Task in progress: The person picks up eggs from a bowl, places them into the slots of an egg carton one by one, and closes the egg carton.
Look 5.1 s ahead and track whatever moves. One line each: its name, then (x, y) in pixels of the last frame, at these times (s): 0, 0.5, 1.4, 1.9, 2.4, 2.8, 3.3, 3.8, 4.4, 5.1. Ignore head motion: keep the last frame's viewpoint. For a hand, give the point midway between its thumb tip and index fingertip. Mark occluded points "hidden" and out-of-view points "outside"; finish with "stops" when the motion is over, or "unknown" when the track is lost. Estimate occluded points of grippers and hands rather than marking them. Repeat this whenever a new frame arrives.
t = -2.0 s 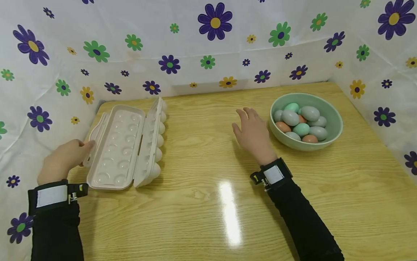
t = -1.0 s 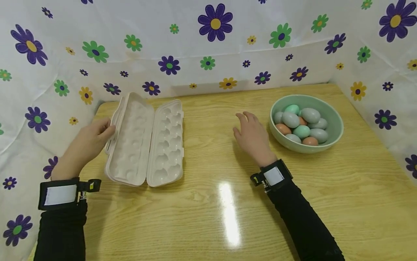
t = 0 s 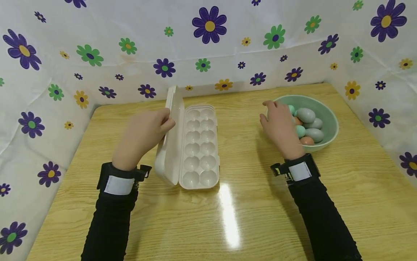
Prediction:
white plastic egg carton: (186, 143) (200, 145) (219, 147) (225, 147) (230, 147) (228, 147) (226, 148) (223, 148) (223, 149) (217, 150)
grey egg: (285, 119) (285, 119) (285, 119) (285, 119) (284, 119) (277, 111) (234, 105) (219, 117) stops
left hand: (164, 124) (180, 125) (201, 128) (206, 128) (210, 128) (208, 129) (205, 129) (203, 131) (198, 132) (174, 143)
right hand: (253, 111) (274, 116) (273, 115) (246, 123) (272, 119) (264, 112) (225, 108) (213, 117) stops

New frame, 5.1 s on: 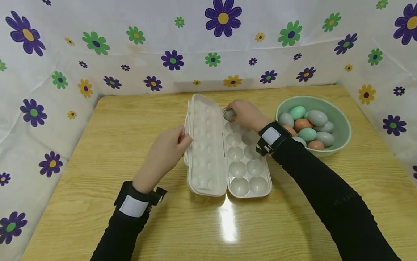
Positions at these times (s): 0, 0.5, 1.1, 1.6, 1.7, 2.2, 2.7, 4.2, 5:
grey egg: (317, 117) (317, 117) (317, 117) (317, 117) (317, 117) (317, 117) (316, 118) (246, 105) (240, 115)
left hand: (181, 140) (176, 146) (184, 136) (185, 134) (185, 134) (186, 132) (186, 131) (182, 130) (181, 129)
right hand: (221, 116) (222, 115) (221, 115) (258, 95) (276, 94) (300, 116) (299, 123) (236, 107) (230, 113)

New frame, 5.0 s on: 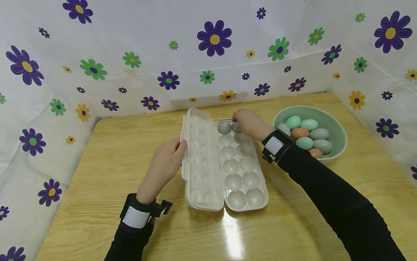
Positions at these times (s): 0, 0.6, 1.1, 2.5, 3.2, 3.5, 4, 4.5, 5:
mint green egg: (304, 144) (304, 144) (304, 144) hidden (301, 145) (301, 144) (302, 141) (286, 121) (253, 122)
right hand: (227, 126) (227, 126) (226, 127) (277, 140) (287, 141) (285, 141) (287, 141) (271, 125) (241, 124)

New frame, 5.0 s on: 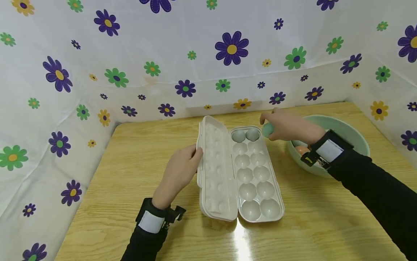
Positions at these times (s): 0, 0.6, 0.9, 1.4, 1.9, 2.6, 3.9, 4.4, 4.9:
mint green egg: (268, 130) (240, 148) stops
grey egg: (342, 159) (342, 159) (342, 159) (342, 159) (342, 159) hidden (337, 157) (341, 154) (315, 136)
right hand: (256, 131) (229, 146) (230, 146) (229, 146) (231, 145) (276, 135) (319, 155) (322, 154) (297, 137)

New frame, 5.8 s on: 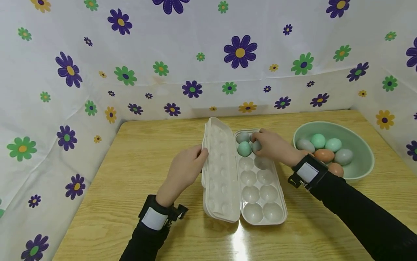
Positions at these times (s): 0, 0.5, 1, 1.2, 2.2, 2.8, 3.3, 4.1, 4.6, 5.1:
brown egg: (336, 170) (336, 170) (336, 170) (336, 170) (336, 170) (339, 169) (337, 167) (303, 139) (257, 149) (247, 161)
right hand: (245, 146) (245, 147) (245, 147) (245, 147) (291, 148) (317, 164) (318, 163) (282, 142) (243, 150) (235, 162)

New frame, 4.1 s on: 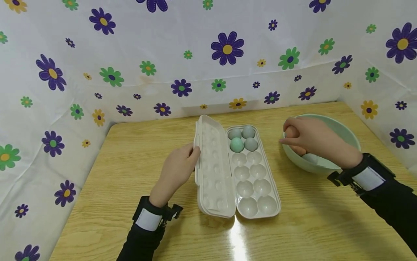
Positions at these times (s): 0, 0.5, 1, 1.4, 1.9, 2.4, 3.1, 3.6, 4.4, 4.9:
brown egg: (291, 133) (247, 145) (238, 158) stops
right hand: (271, 137) (234, 146) (227, 159) (227, 159) (228, 158) (233, 157) (248, 151) (281, 141) (293, 154) (294, 155)

